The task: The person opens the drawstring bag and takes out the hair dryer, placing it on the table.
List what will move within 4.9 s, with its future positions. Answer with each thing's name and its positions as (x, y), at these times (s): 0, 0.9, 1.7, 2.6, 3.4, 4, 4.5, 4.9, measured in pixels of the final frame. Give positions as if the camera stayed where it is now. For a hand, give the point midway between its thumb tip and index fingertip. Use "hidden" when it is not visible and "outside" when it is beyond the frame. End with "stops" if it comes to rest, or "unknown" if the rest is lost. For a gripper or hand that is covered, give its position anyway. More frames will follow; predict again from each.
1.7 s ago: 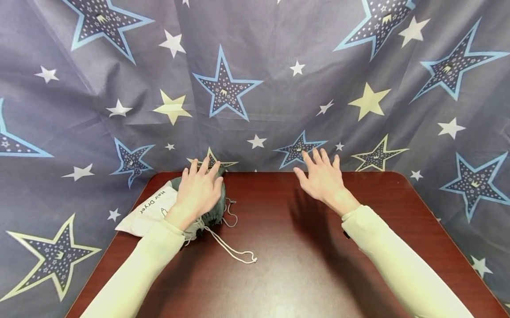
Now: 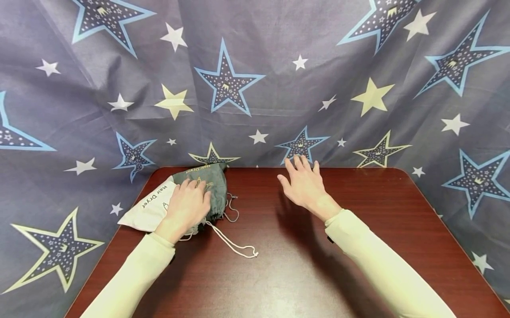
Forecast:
left hand: (201, 187) (206, 199) (202, 201) (203, 203) (206, 204) (211, 203) (214, 205) (216, 207)
right hand: (275, 167) (270, 172) (265, 178) (263, 184) (263, 187) stops

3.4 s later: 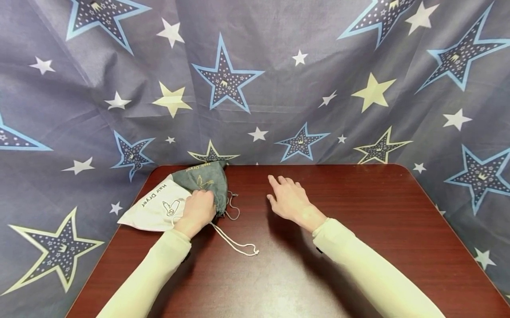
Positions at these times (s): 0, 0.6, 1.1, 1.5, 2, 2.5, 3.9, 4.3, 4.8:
dark gray drawstring bag: (207, 183) (210, 183) (212, 183) (214, 184) (217, 186) (221, 188) (228, 192) stops
left hand: (206, 203) (211, 202) (214, 203) (216, 205) (220, 207) (225, 209) (235, 213) stops
right hand: (263, 185) (264, 186) (265, 188) (263, 189) (262, 190) (262, 191) (251, 206) stops

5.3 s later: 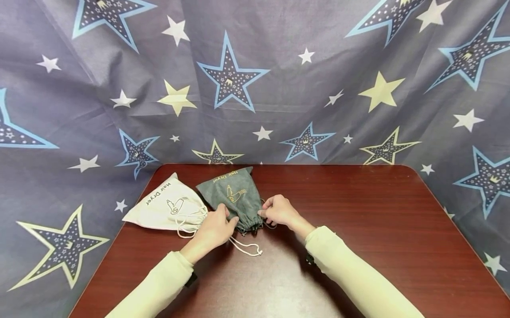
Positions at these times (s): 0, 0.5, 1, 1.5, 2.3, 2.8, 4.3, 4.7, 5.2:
left hand: (227, 217) (229, 221) (236, 219) (236, 218) (241, 219) (242, 220) (241, 223) stops

